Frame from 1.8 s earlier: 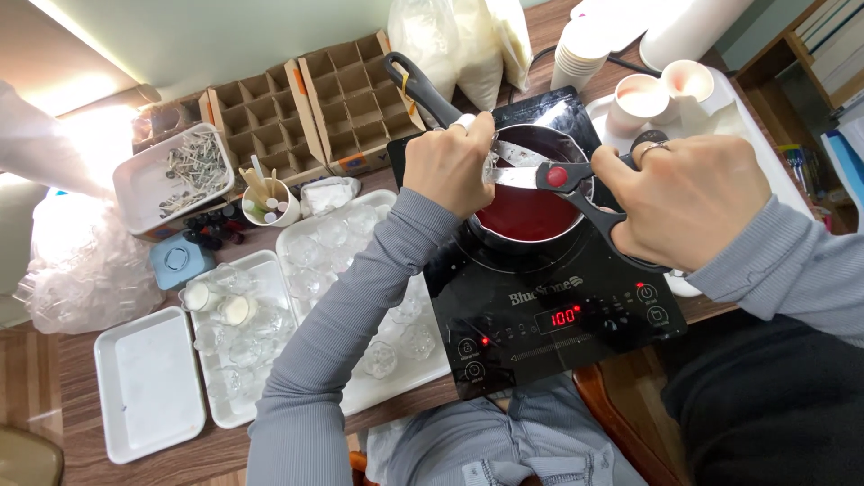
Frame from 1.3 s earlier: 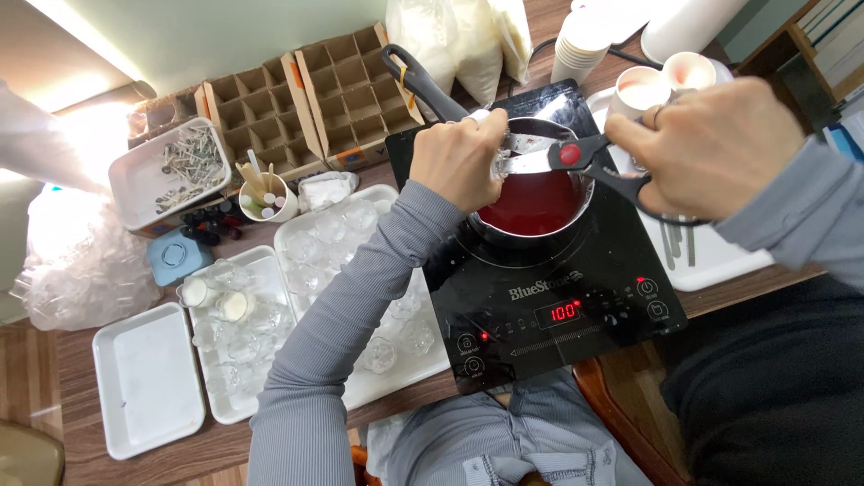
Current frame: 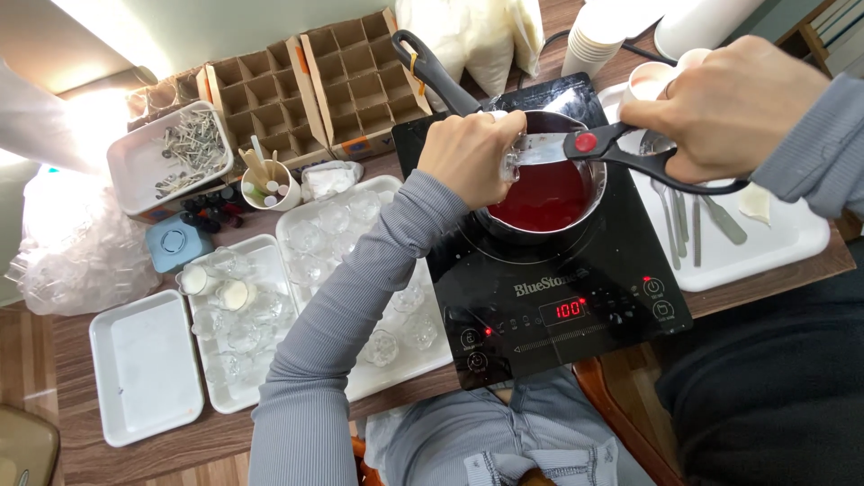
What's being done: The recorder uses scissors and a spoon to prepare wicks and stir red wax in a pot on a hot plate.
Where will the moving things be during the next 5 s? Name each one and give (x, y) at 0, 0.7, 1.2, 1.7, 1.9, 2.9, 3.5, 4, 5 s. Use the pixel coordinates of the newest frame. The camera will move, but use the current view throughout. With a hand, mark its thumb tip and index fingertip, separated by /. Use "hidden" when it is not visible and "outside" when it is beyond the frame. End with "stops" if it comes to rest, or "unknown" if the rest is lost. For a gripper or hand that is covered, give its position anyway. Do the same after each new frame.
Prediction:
black-handled scissors with red pivot: (589, 143) (582, 160) (584, 158) (600, 150) (607, 156) (607, 165) (601, 178) (603, 175) (606, 166)
small clear glass candle holder with white wax: (506, 153) (506, 148) (502, 143) (495, 136) (501, 136) (516, 135) (520, 147) (514, 143) (510, 137)
left hand: (502, 168)/(504, 137) (500, 166)/(499, 132) (496, 154)/(493, 127) (484, 146)/(491, 110) (479, 137)/(495, 112) (508, 122)/(511, 113) (522, 125)/(516, 119) (508, 122)/(508, 112) (494, 115)/(499, 108)
right hand: (670, 149)/(652, 112) (655, 187)/(652, 148) (661, 176)/(659, 148) (631, 199)/(663, 150) (636, 209)/(671, 164) (628, 219)/(658, 168) (622, 222)/(650, 177) (622, 219)/(654, 179) (617, 225)/(639, 174)

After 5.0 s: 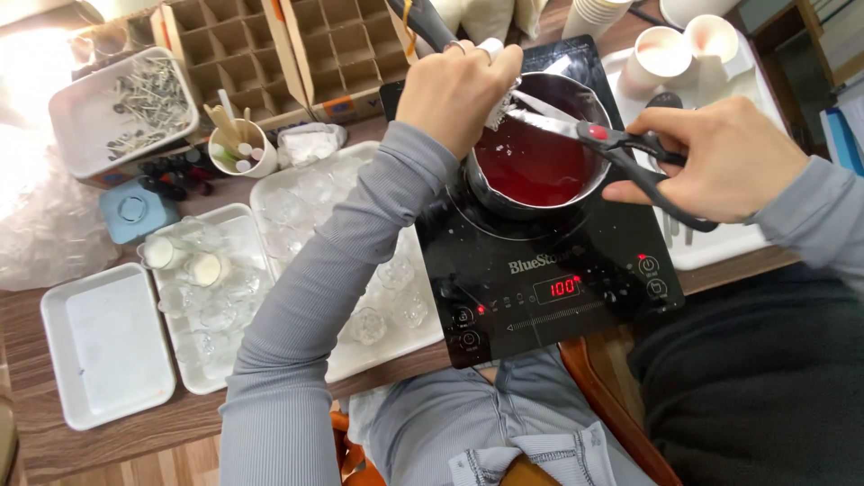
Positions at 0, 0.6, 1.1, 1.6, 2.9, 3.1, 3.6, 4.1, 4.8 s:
small clear glass candle holder with white wax: (499, 103) (500, 92) (502, 92) (503, 93) (508, 99) (511, 104) (511, 111) stops
right hand: (610, 199)/(635, 145) (617, 192)/(634, 168) (617, 198)/(631, 168) (623, 195)/(638, 162) (616, 194)/(629, 177) (614, 199)/(628, 180) (609, 202)/(629, 185) (603, 197)/(625, 185) (608, 203)/(617, 179)

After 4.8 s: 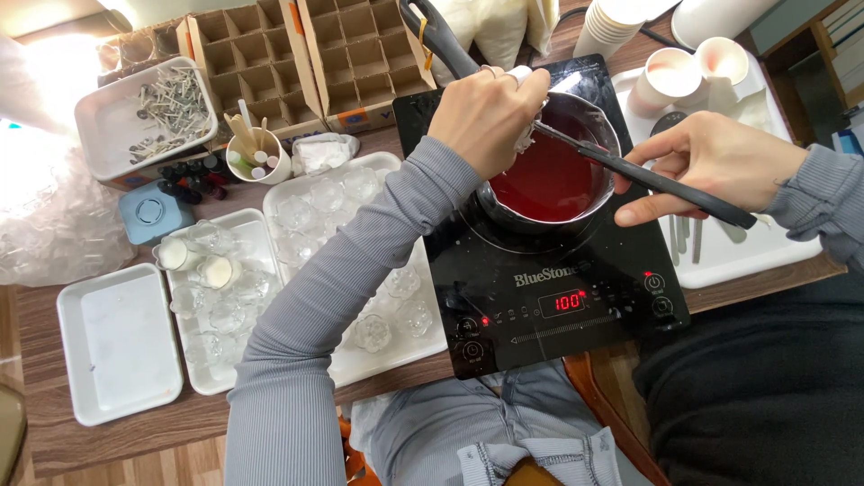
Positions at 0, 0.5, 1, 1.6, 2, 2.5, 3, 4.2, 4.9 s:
black-handled scissors with red pivot: (599, 155) (593, 154) (588, 156) (585, 154) (601, 141) (631, 140) (647, 127) (627, 131) (615, 145)
left hand: (516, 115)/(518, 96) (517, 121)/(517, 100) (509, 116)/(515, 100) (498, 124)/(508, 100) (517, 123)/(519, 81) (545, 132)/(531, 92) (535, 130)/(522, 94) (517, 149)/(513, 109) (502, 146)/(495, 109)
right hand: (615, 219)/(624, 195) (609, 222)/(624, 195) (604, 220)/(630, 199) (599, 213)/(620, 204) (628, 209)/(672, 170) (656, 206)/(716, 190) (670, 182)/(699, 116) (685, 159)/(712, 115) (691, 175)/(682, 130)

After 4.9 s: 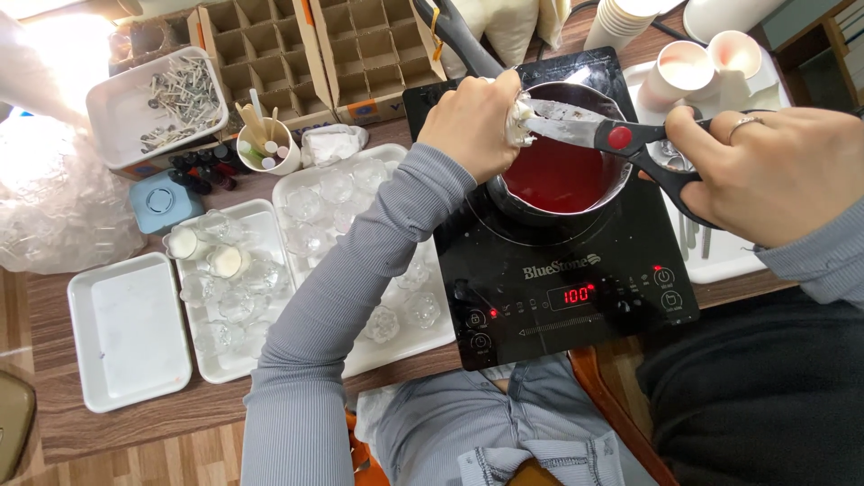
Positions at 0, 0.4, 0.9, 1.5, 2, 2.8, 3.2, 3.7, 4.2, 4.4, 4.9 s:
black-handled scissors with red pivot: (622, 138) (616, 134) (615, 141) (627, 134) (626, 142) (621, 146) (626, 150) (629, 144) (655, 148) (650, 153) (639, 156)
small clear glass candle holder with white wax: (516, 119) (516, 118) (513, 116) (530, 114) (547, 106) hidden hidden hidden (511, 94) (501, 103) (509, 116)
left hand: (507, 138)/(501, 100) (506, 132)/(504, 97) (500, 125)/(499, 93) (525, 103)/(523, 89) (536, 92)/(533, 89) (522, 110)/(524, 104) (521, 106)/(522, 97) (520, 91)/(521, 84) (501, 117)/(498, 50) (513, 144)/(485, 76) (518, 136)/(519, 87)
right hand: (699, 169)/(691, 123) (688, 164)/(684, 119) (659, 179)/(679, 142) (642, 184)/(675, 127) (637, 200)/(668, 141) (633, 204)/(669, 146) (640, 209)/(675, 148) (643, 199)/(683, 138) (676, 199)/(709, 150) (670, 209)/(695, 156) (652, 224)/(678, 167)

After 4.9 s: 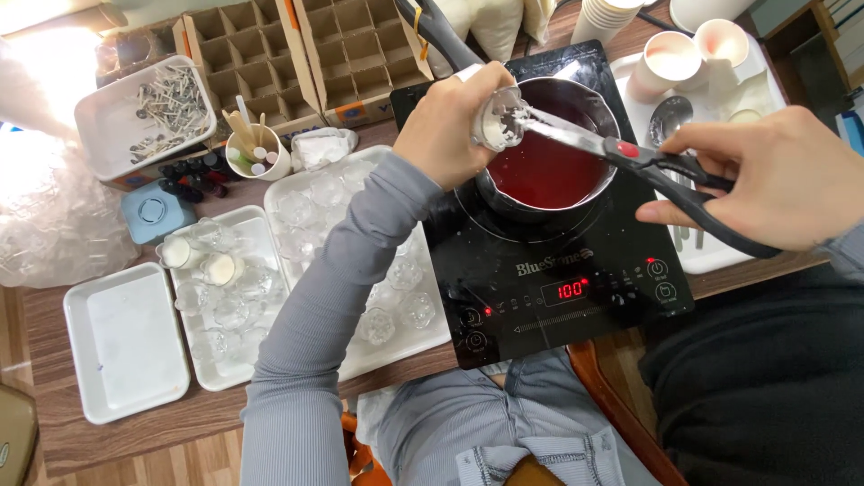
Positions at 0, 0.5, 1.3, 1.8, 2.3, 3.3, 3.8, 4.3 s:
black-handled scissors with red pivot: (629, 153) (608, 148) (575, 158) (597, 143) (615, 146) (624, 136) (647, 128) (650, 146)
left hand: (508, 137)/(507, 88) (518, 148)/(517, 98) (504, 117)/(496, 82) (523, 119)/(504, 87) (488, 121)/(481, 82) (482, 117)/(470, 83) (501, 124)/(477, 72) (507, 138)/(481, 74)
right hand: (644, 221)/(668, 163) (631, 212)/(669, 139) (583, 228)/(618, 167) (616, 209)/(655, 136) (637, 209)/(670, 140) (686, 126)/(692, 109) (704, 149)/(717, 109) (714, 160)/(728, 142)

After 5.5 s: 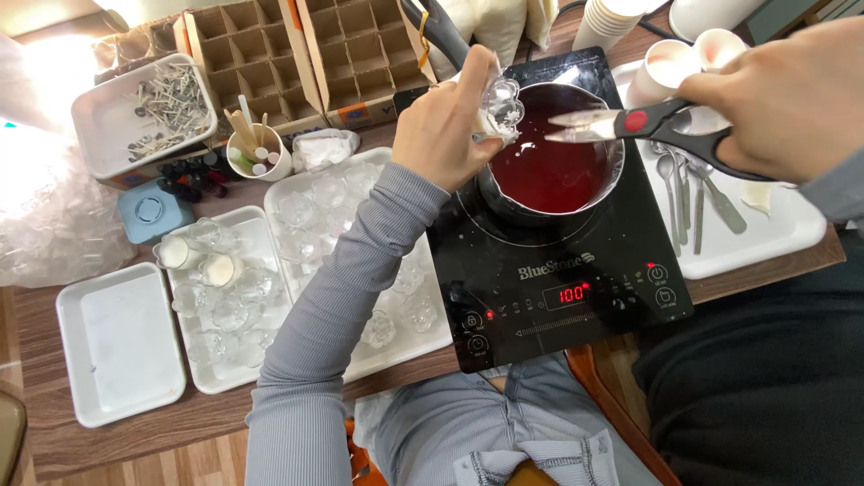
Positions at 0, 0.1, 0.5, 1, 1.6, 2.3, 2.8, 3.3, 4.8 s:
black-handled scissors with red pivot: (637, 121) (648, 126) (650, 147) (661, 141) (631, 155) (604, 143) (624, 133) (604, 134) (599, 150)
small clear glass candle holder with white wax: (498, 107) (498, 110) (503, 111) (514, 109) (539, 116) (534, 110) (506, 111) (519, 124) (517, 122)
left hand: (500, 136)/(488, 61) (499, 137)/(488, 65) (495, 131)/(509, 71) (490, 113)/(517, 64) (541, 91)/(540, 77) (516, 98)/(532, 54) (486, 108)/(500, 70) (495, 125)/(508, 88) (510, 109)/(511, 86)
right hand: (717, 130)/(696, 86) (719, 145)/(708, 98) (708, 169)/(711, 128) (693, 203)/(711, 135) (662, 216)/(691, 150) (634, 205)/(666, 148) (653, 178)/(686, 118) (637, 176)/(661, 107) (608, 212)/(639, 154)

